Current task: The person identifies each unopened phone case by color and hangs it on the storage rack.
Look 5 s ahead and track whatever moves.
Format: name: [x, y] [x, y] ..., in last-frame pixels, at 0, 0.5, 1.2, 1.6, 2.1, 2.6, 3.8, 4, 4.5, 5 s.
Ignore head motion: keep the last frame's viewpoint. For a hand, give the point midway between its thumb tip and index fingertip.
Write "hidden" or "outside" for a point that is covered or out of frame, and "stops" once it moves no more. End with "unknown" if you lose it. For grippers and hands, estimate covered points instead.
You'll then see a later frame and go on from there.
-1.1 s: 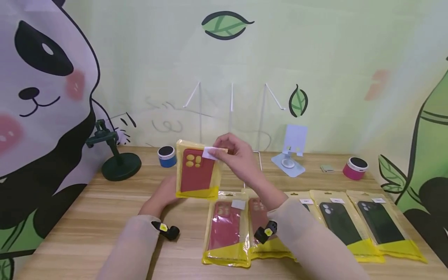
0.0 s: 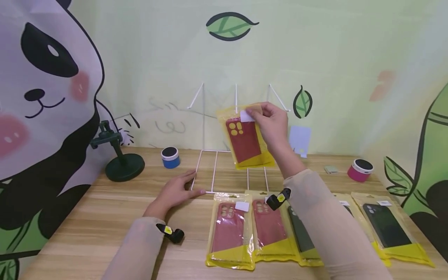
red phone case in yellow packet: [245, 139] [240, 124] [233, 119] stops
red phone case in yellow packet: [230, 229] [230, 229] [230, 229] [230, 229] [230, 229] [229, 230] [229, 221] [229, 218] [229, 203] [239, 155]
right hand: [244, 111] [242, 103] [249, 105] [252, 135] [235, 191] [236, 194] [238, 183] [239, 182] [242, 168] [245, 123]

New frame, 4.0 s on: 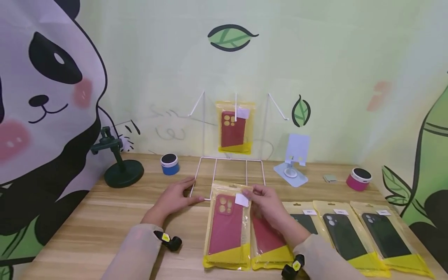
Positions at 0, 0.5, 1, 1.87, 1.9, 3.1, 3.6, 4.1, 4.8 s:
red phone case in yellow packet: [227, 226] [228, 209] [239, 162] [240, 144] [240, 144] [236, 135] stops
right hand: [239, 189] [241, 174] [244, 130] [246, 119] [246, 118] [251, 120] [258, 166] [262, 194] [265, 198]

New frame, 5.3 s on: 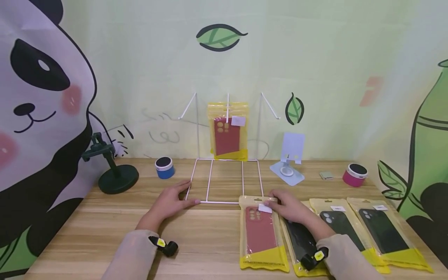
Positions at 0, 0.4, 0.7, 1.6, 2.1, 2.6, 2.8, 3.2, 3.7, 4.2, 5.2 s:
red phone case in yellow packet: [261, 233] [260, 232] [260, 232] [229, 162] [230, 154] [230, 146] [229, 143] stops
right hand: [261, 199] [262, 198] [264, 196] [237, 129] [236, 124] [238, 123] [239, 123] [240, 123] [244, 122] [246, 136] [292, 193]

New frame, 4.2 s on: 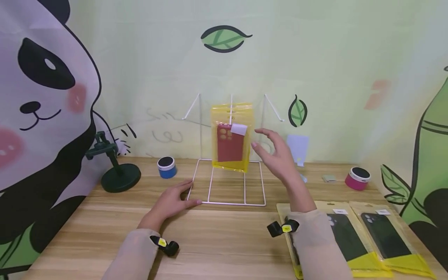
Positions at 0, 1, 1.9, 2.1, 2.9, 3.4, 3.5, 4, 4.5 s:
black phone case in yellow packet: [293, 242] [293, 242] [308, 240] [307, 240] [304, 236] [301, 229] [299, 226] [300, 206] [311, 196]
right hand: [249, 138] [294, 195] [297, 205] [297, 206] [296, 201] [294, 188] [295, 185] [301, 172] [308, 165]

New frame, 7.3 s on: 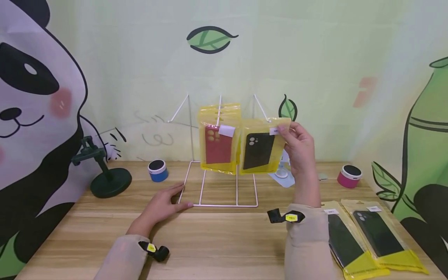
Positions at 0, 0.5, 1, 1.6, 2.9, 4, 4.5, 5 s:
black phone case in yellow packet: [260, 149] [262, 145] [265, 137] [263, 136] [259, 137] stops
black phone case in yellow packet: [344, 239] [344, 239] [344, 239] [344, 239] [344, 239] [333, 246] [323, 236] [313, 223]
black phone case in yellow packet: [377, 233] [377, 233] [377, 233] [377, 233] [377, 233] [377, 233] [373, 223] [366, 221]
right hand: [271, 127] [265, 139] [267, 135] [267, 134] [302, 181] [311, 213] [302, 204] [299, 192]

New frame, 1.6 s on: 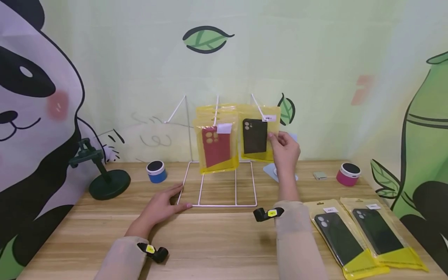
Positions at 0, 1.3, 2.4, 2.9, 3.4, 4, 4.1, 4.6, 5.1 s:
black phone case in yellow packet: [339, 237] [339, 237] [329, 244] [320, 234] [309, 220] [296, 193] [294, 190] [271, 165] [275, 150]
black phone case in yellow packet: [377, 232] [377, 232] [377, 232] [371, 221] [364, 219] stops
right hand: [265, 134] [301, 180] [310, 212] [301, 203] [298, 191] [295, 173] [293, 167] [277, 140] [282, 125]

